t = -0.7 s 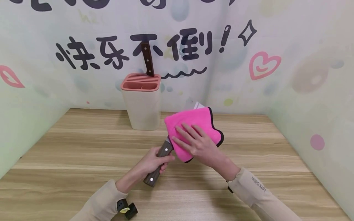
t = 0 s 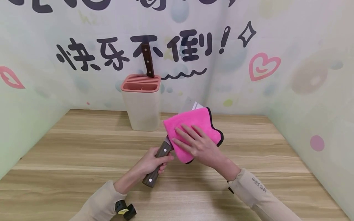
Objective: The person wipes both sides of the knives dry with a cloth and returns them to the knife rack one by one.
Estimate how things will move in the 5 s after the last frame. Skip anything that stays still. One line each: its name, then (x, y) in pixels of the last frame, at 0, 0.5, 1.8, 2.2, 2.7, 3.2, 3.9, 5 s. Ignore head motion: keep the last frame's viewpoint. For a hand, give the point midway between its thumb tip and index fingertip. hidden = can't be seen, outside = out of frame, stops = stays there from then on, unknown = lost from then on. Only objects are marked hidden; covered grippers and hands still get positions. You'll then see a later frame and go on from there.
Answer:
steel cleaver with gray-brown handle: (168, 141) (172, 141) (174, 141) (172, 139) (169, 136) (164, 134) (167, 135) (171, 139)
pink cloth with black trim: (192, 133) (204, 126) (214, 121) (207, 128) (198, 134) (193, 139) (197, 136) (212, 120)
right hand: (180, 140) (191, 130) (201, 122) (192, 130) (185, 140) (181, 147) (185, 143) (199, 122)

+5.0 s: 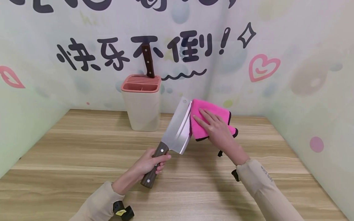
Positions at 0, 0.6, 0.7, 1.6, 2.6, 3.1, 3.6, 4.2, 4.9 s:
pink cloth with black trim: (212, 120) (214, 120) (214, 121) (202, 136) (194, 141) (198, 135) (205, 125) (212, 118) (210, 122)
right hand: (200, 122) (201, 121) (200, 123) (189, 140) (183, 148) (187, 140) (192, 127) (200, 118) (197, 123)

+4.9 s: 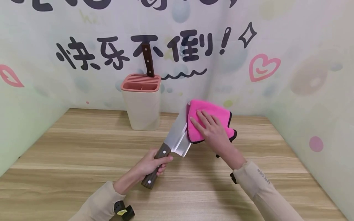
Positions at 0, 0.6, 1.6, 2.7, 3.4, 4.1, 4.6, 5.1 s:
steel cleaver with gray-brown handle: (173, 141) (172, 140) (166, 139) (172, 141) (175, 142) (175, 143) (174, 142) (170, 143)
pink cloth with black trim: (210, 122) (200, 132) (192, 139) (206, 122) (212, 117) (212, 120) (204, 128) (198, 135)
right hand: (197, 123) (187, 136) (180, 147) (193, 124) (200, 118) (198, 121) (190, 131) (184, 141)

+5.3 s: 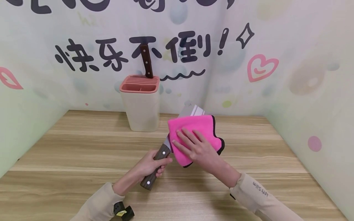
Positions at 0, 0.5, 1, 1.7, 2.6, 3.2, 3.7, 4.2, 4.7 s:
steel cleaver with gray-brown handle: (168, 144) (165, 145) (166, 143) (173, 143) (175, 145) (175, 145) (171, 145) (166, 150) (165, 150)
pink cloth with black trim: (194, 138) (190, 139) (191, 136) (202, 124) (210, 116) (207, 120) (197, 129) (189, 135) (187, 136)
right hand: (180, 144) (177, 147) (179, 143) (190, 128) (197, 116) (192, 121) (183, 133) (174, 142) (174, 144)

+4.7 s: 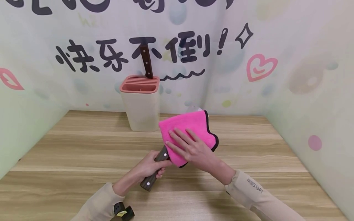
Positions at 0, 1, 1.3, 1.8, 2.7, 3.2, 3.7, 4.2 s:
steel cleaver with gray-brown handle: (165, 149) (173, 145) (175, 145) (175, 144) (172, 142) (165, 143) stops
pink cloth with black trim: (188, 136) (197, 127) (202, 124) (209, 120) (199, 129) (190, 135) stops
right hand: (174, 143) (186, 131) (190, 127) (196, 122) (185, 133) (177, 142) unknown

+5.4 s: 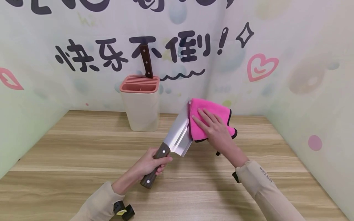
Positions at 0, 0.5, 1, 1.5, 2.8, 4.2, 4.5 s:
pink cloth with black trim: (211, 120) (212, 121) (204, 127) (196, 134) (199, 132) (215, 121) (212, 126)
right hand: (199, 122) (198, 123) (191, 130) (182, 140) (187, 137) (201, 123) (199, 127)

